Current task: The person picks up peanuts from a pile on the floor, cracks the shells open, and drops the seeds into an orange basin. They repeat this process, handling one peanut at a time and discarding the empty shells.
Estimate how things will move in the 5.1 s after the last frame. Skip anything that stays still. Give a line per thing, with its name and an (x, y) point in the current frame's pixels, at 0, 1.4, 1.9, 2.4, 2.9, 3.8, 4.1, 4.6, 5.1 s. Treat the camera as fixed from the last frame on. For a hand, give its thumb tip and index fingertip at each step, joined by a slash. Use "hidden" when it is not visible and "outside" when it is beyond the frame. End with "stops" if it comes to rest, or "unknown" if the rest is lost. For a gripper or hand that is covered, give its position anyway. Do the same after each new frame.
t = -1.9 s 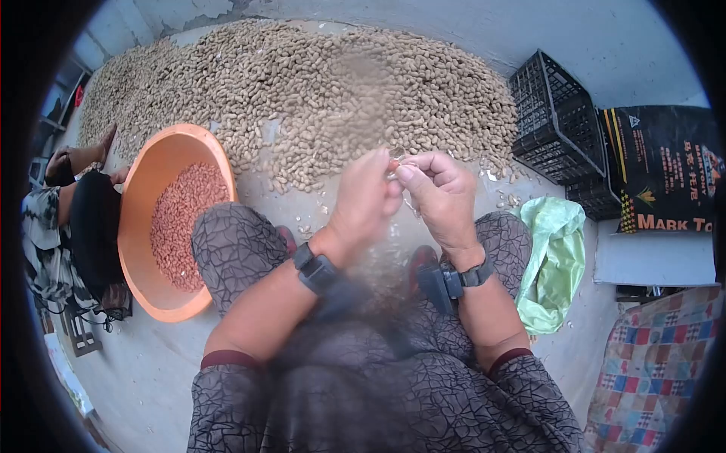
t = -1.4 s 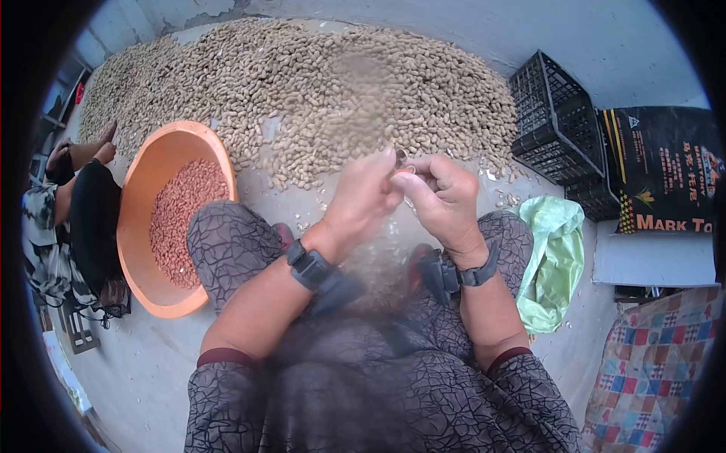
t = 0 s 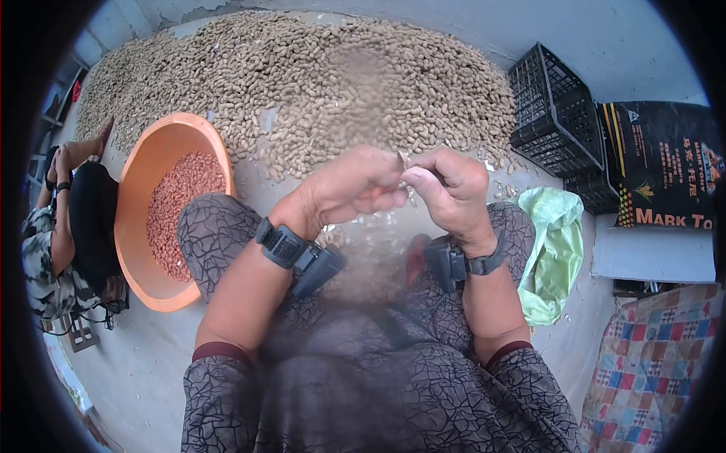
peanut pod: hidden hidden (397, 170) (403, 157) (414, 150) (416, 157) (416, 162) (413, 175) (409, 176)
left hand: (399, 170)/(404, 182) (395, 196)/(399, 184) (391, 176)/(386, 164) (397, 152)/(405, 151) (412, 147)/(424, 140) (406, 156)/(414, 154) (404, 160)/(412, 163) (406, 172)/(412, 182) (408, 168)/(408, 174)
right hand: (406, 174)/(410, 172) (402, 146)/(383, 174) (400, 164)/(399, 170) (413, 152)/(411, 154) (425, 151)/(425, 150) (421, 156)/(419, 152) (419, 160)/(417, 157) (417, 173)/(417, 173) (416, 168)/(416, 172)

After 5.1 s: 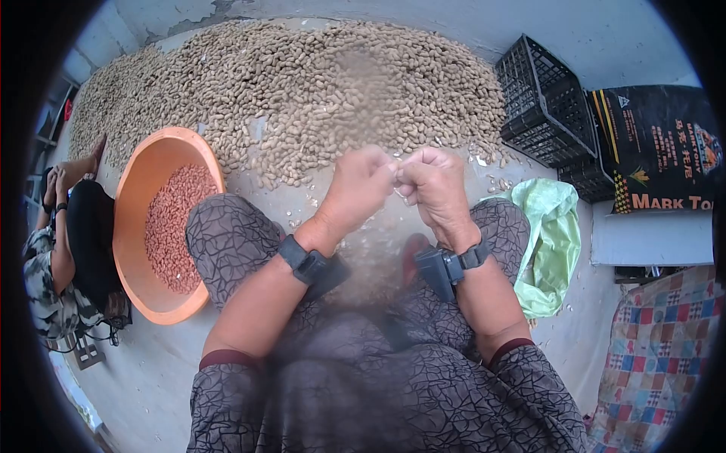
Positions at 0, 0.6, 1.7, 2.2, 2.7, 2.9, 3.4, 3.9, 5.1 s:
peanut pod: (396, 177) (387, 173) (397, 154) (401, 160) (407, 164) (409, 168) (391, 154) (392, 155) (394, 162)
left hand: (394, 169)/(394, 174) (378, 161)/(383, 170) (387, 151)/(396, 170) (399, 167)/(400, 181) (405, 175)/(413, 178) (401, 171)/(408, 182) (380, 155)/(392, 151) (386, 148)/(391, 162) (387, 160)/(399, 164)
right hand: (402, 168)/(402, 173) (390, 170)/(396, 171) (405, 150)/(402, 150) (407, 155)/(401, 162) (411, 158)/(408, 170) (414, 154)/(411, 166) (393, 161)/(393, 155) (399, 165)/(395, 161) (401, 165)/(405, 165)

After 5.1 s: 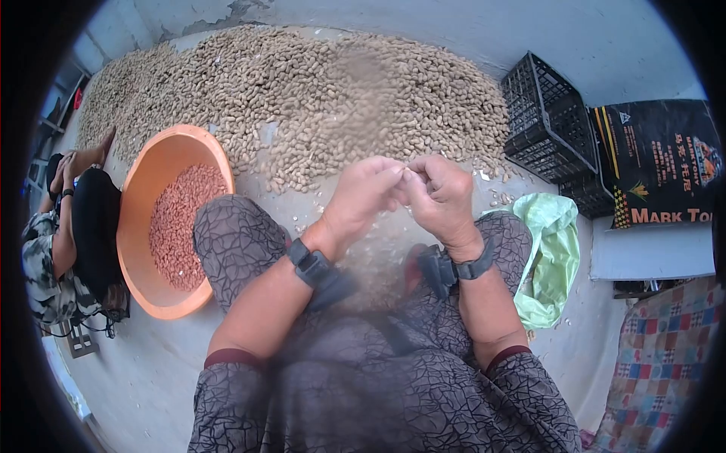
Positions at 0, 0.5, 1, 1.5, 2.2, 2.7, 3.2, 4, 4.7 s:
peanut pod: hidden hidden hidden hidden hidden hidden hidden (419, 201) (407, 170)
left hand: (398, 167)/(409, 172) (399, 165)/(404, 174) (406, 170)/(410, 173) (381, 161)/(386, 163) (420, 200)/(421, 198) (401, 163)/(406, 159) (400, 174)/(403, 170) (418, 203)/(427, 199) (399, 168)/(399, 167)
right hand: (411, 172)/(415, 172) (411, 173)/(412, 176) (420, 173)/(421, 175) (431, 159)/(426, 168) (423, 150)/(394, 181) (417, 166)/(414, 171) (411, 176)/(413, 176) (429, 147)/(401, 176) (414, 168)/(405, 174)

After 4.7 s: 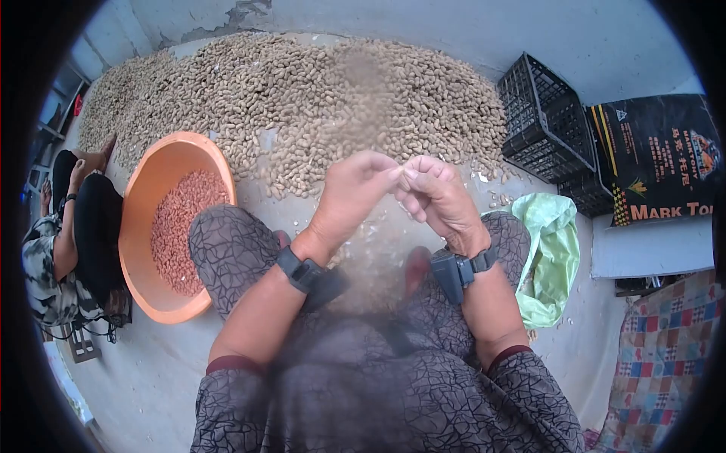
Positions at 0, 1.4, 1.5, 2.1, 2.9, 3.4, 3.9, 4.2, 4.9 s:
left hand: (395, 170)/(395, 169) (410, 195)/(426, 188) (413, 200)/(429, 178) (416, 204)/(429, 190) (410, 180)/(426, 176) (393, 171)/(404, 161) (378, 169)/(388, 170) (369, 164)/(383, 163) (385, 164)/(380, 177)
right hand: (410, 170)/(401, 176) (405, 181)/(384, 179) (406, 182)/(386, 179) (402, 181)/(385, 177) (401, 167)/(386, 179) (404, 167)/(395, 178) (388, 165)/(384, 178) (388, 166)/(382, 177) (393, 170)/(389, 176)

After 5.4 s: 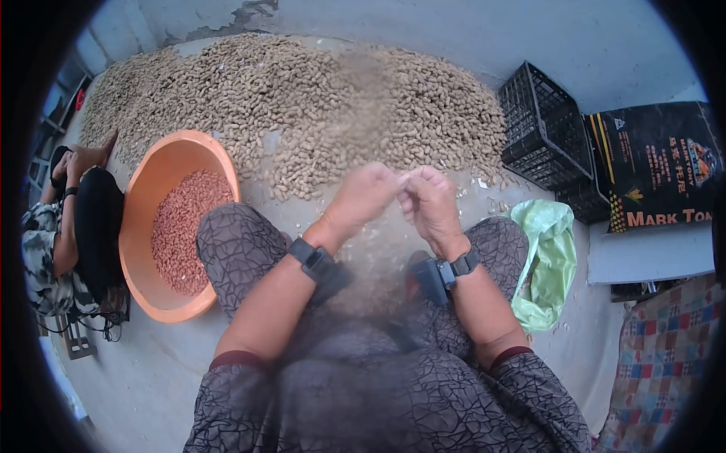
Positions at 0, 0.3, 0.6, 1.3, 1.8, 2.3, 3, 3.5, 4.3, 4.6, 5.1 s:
peanut pod: hidden hidden hidden hidden hidden hidden (408, 179) (399, 187) (399, 177) (404, 181) (397, 192)
left hand: (404, 176)/(398, 186) (405, 175)/(404, 186) (400, 177)/(405, 187) (401, 171)/(405, 185) (392, 164)/(400, 181) (400, 174)/(410, 190) (407, 181)/(407, 183) (393, 185)/(398, 198) (393, 172)/(407, 171) (395, 179)/(405, 178) (392, 179)/(406, 186)
right hand: (408, 177)/(403, 183) (410, 180)/(406, 185) (409, 182)/(409, 187) (415, 187)/(414, 189) (395, 189)/(396, 187) (421, 174)/(416, 179) (412, 177)/(408, 183) (404, 185)/(404, 192) (408, 180)/(400, 180) (413, 183)/(407, 186) (406, 195)/(407, 194)

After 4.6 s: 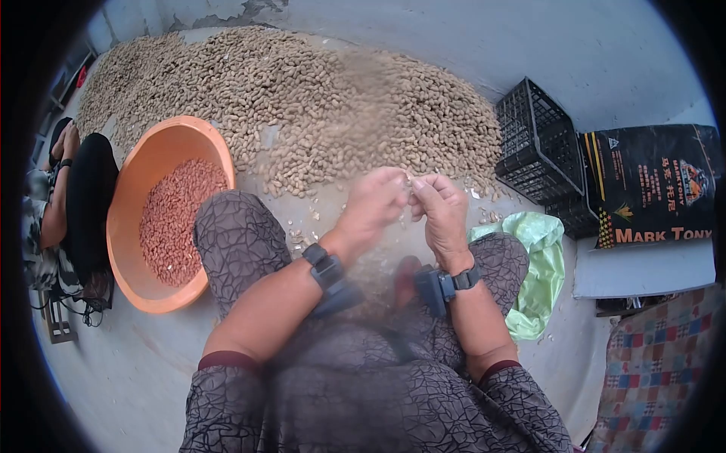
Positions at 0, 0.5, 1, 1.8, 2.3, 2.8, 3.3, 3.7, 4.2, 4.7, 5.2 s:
peanut pod: hidden hidden hidden (407, 183) (413, 186) (414, 196) (411, 188) (406, 185) (408, 185) (411, 194) (406, 189)
left hand: (401, 178)/(410, 179) (397, 178)/(411, 186) (400, 183)/(411, 188) (402, 179)/(404, 189) (417, 187)/(407, 199) (409, 188)/(414, 198) (402, 186)/(408, 196) (406, 179)/(412, 197) (407, 177)/(412, 195) (411, 193)/(415, 209) (409, 190)/(414, 205)
right hand: (419, 183)/(412, 186) (411, 194)/(413, 193) (424, 186)/(421, 189) (411, 180)/(410, 187) (414, 187)/(410, 193) (423, 187)/(418, 192) (422, 184)/(415, 188) (410, 193)/(400, 190) (414, 190)/(405, 189) (416, 199)/(415, 199) (410, 194)/(412, 200)

